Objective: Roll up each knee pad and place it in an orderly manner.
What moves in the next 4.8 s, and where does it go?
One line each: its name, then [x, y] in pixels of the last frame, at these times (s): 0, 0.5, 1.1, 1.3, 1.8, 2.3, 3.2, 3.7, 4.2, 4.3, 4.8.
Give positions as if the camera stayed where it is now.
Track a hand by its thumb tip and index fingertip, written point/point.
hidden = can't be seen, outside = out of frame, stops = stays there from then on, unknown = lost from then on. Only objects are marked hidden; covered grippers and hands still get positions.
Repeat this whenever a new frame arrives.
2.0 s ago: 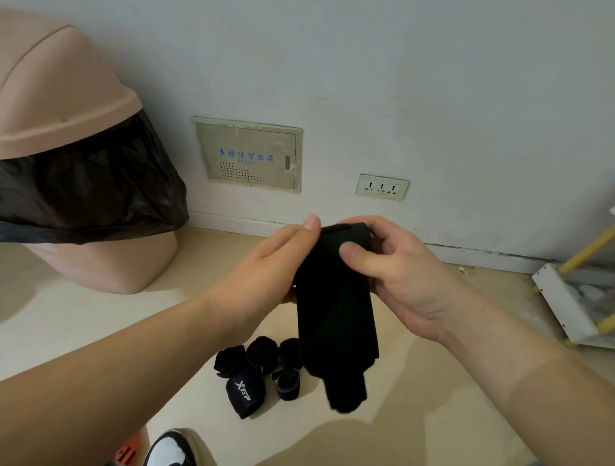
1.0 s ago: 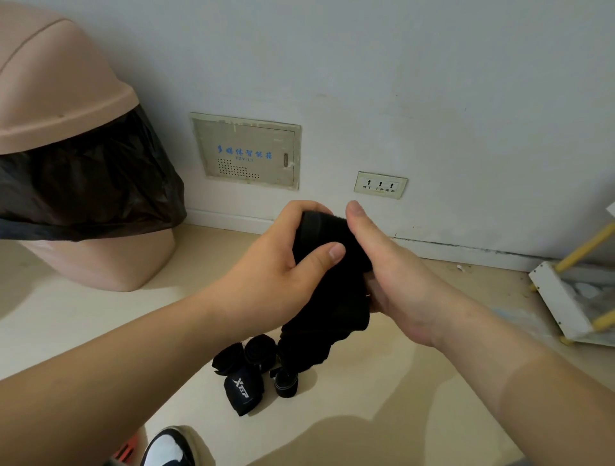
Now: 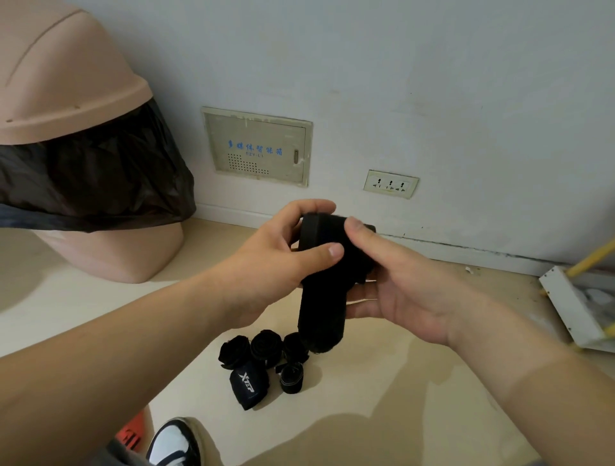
black knee pad with yellow lettering: [334, 258] [351, 243] [349, 243] [343, 258] [350, 264] [336, 264] [369, 336] [418, 348] [416, 359] [394, 364] [326, 395]
clear storage box with blue latches: hidden hidden hidden [528, 352] [528, 352] [528, 352] [528, 352] [528, 352] [528, 352] [497, 350] [392, 352]
clear lid with blue handle: hidden hidden hidden [532, 352] [532, 352] [532, 352] [532, 352] [532, 352] [532, 352] [500, 350] [395, 348]
left hand: [343, 252]/[336, 210] [344, 253]/[336, 261] [317, 244]/[315, 242] [306, 236]/[316, 234] [322, 261]/[342, 259] [350, 286]/[343, 264] [370, 368]/[372, 312] [428, 359]/[399, 337] [423, 369]/[401, 353] [396, 379]/[381, 358] [325, 410]/[318, 385]
right hand: [344, 228]/[318, 250] [362, 225]/[347, 236] [348, 248]/[361, 246] [330, 269]/[334, 247] [335, 267]/[338, 255] [345, 274]/[330, 276] [359, 348]/[363, 308] [460, 341]/[463, 343] [488, 379]/[477, 373] [462, 372]/[451, 367] [358, 364]/[354, 347]

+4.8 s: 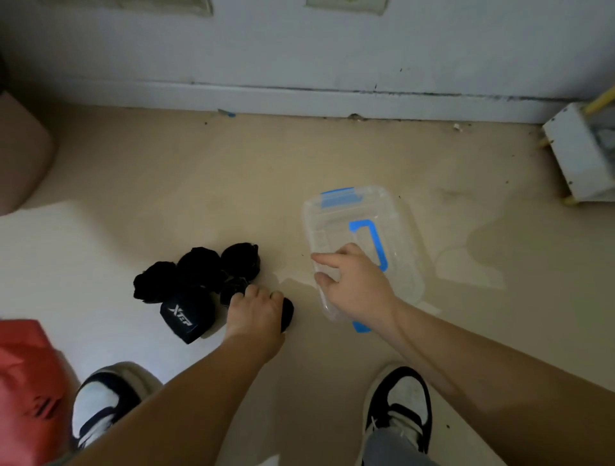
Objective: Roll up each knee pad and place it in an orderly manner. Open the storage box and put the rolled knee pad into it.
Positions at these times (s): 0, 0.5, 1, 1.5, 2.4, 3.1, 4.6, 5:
black knee pad with yellow lettering: [283, 313] [275, 314] [275, 314] [275, 314] [275, 314] [260, 326] [348, 258] [348, 258]
small black rolled pad with grey edge: [234, 290] [234, 290] [234, 290] hidden hidden [240, 295] [309, 241] [315, 239]
clear storage box with blue latches: [359, 259] [358, 259] [353, 265] [342, 275] stops
clear lid with blue handle: [363, 251] [357, 250] [355, 255] [391, 222] [420, 290] stops
left hand: [285, 328]/[274, 301] [329, 266]/[327, 267] [327, 248]/[310, 253] [346, 221]/[338, 231] [263, 296]/[269, 294] [224, 301]/[233, 277] [314, 249]/[309, 219] [320, 251]/[332, 247]
right hand: [318, 273]/[312, 252] [394, 251]/[402, 253] [390, 254]/[400, 270] [429, 225]/[435, 231] [381, 261]/[387, 257] [275, 322]/[256, 305] [347, 269]/[344, 240] [361, 274]/[358, 255]

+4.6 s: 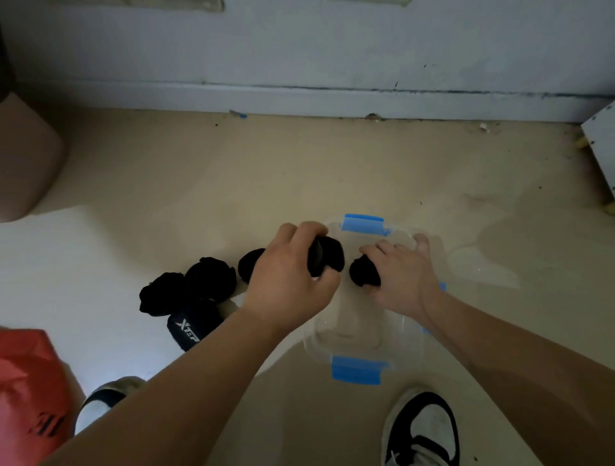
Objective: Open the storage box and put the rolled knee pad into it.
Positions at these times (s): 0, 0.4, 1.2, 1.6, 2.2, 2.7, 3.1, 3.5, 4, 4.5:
black knee pad with yellow lettering: [365, 271] [366, 269] [376, 252] stops
small black rolled pad with grey edge: [326, 256] [332, 252] [340, 247] stops
black rolled knee pad: [252, 266] [252, 266] [258, 269] [258, 270] [362, 286] [370, 292] [371, 288] [372, 282] [370, 282] [380, 283]
black rolled knee pad: [210, 280] [210, 280] [216, 278] [217, 277] [312, 229] [356, 284] [351, 289] [348, 286] [343, 283] [342, 282]
black rolled knee pad: [163, 294] [163, 294] [163, 294] [163, 294] [163, 294] [163, 294] [163, 294] [163, 294] [163, 294] [175, 288]
left hand: [332, 266]/[325, 232] [337, 264]/[350, 261] [239, 285]/[226, 248] [216, 295]/[224, 254] [318, 218]/[313, 207] [364, 295]/[367, 266] [355, 290]/[356, 268] [351, 293]/[357, 262] [339, 275]/[341, 264] [189, 299]/[170, 269]
right hand: [365, 284]/[361, 252] [380, 288]/[376, 268] [267, 282]/[257, 256] [256, 280]/[239, 255] [358, 304]/[351, 257] [387, 315]/[383, 290] [383, 311]/[382, 288] [392, 306]/[384, 292] [376, 301]/[372, 283] [195, 352]/[195, 301]

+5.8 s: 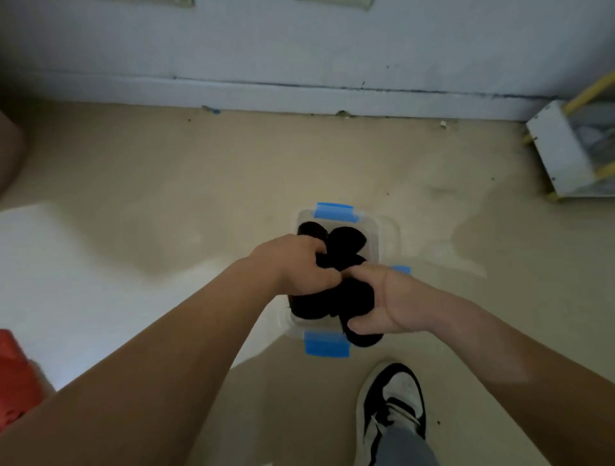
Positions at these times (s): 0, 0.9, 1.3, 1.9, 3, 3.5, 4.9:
black Xtep rolled knee pad: [359, 312] [341, 305] [339, 308] [364, 305] hidden hidden hidden
clear storage box with blue latches: [332, 279] [332, 279] [332, 279] [332, 279] [332, 279] [333, 280] [312, 290]
clear lid with blue handle: [411, 282] [411, 282] [411, 282] [405, 293] [336, 286] [337, 276] [314, 288]
left hand: [337, 273]/[325, 271] [322, 310]/[317, 292] [304, 299]/[309, 297] [392, 308]/[385, 290] [306, 262]/[292, 249] [302, 302]/[291, 302] [258, 272]/[246, 288]
right hand: [351, 323]/[341, 292] [343, 316]/[341, 293] [354, 316]/[346, 315] [431, 312]/[444, 321] [335, 250]/[336, 227] [336, 233]/[343, 207] [361, 255]/[359, 264]

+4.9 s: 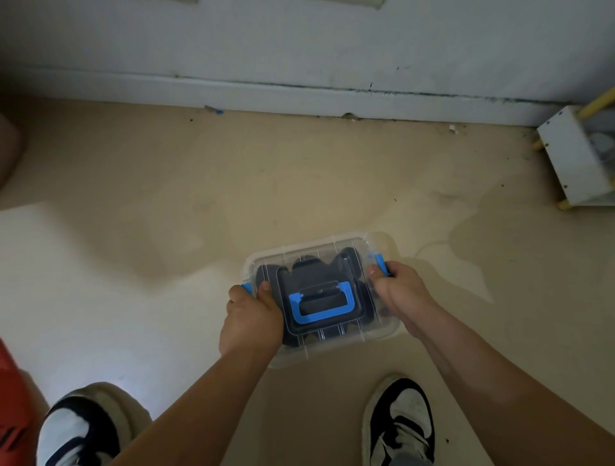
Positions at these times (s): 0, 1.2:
clear storage box with blue latches: [317, 301] [439, 204]
clear lid with blue handle: [319, 298] [451, 197]
left hand: [262, 282]/[249, 298] [405, 232]/[395, 201]
right hand: [369, 265]/[366, 273] [437, 224]/[417, 232]

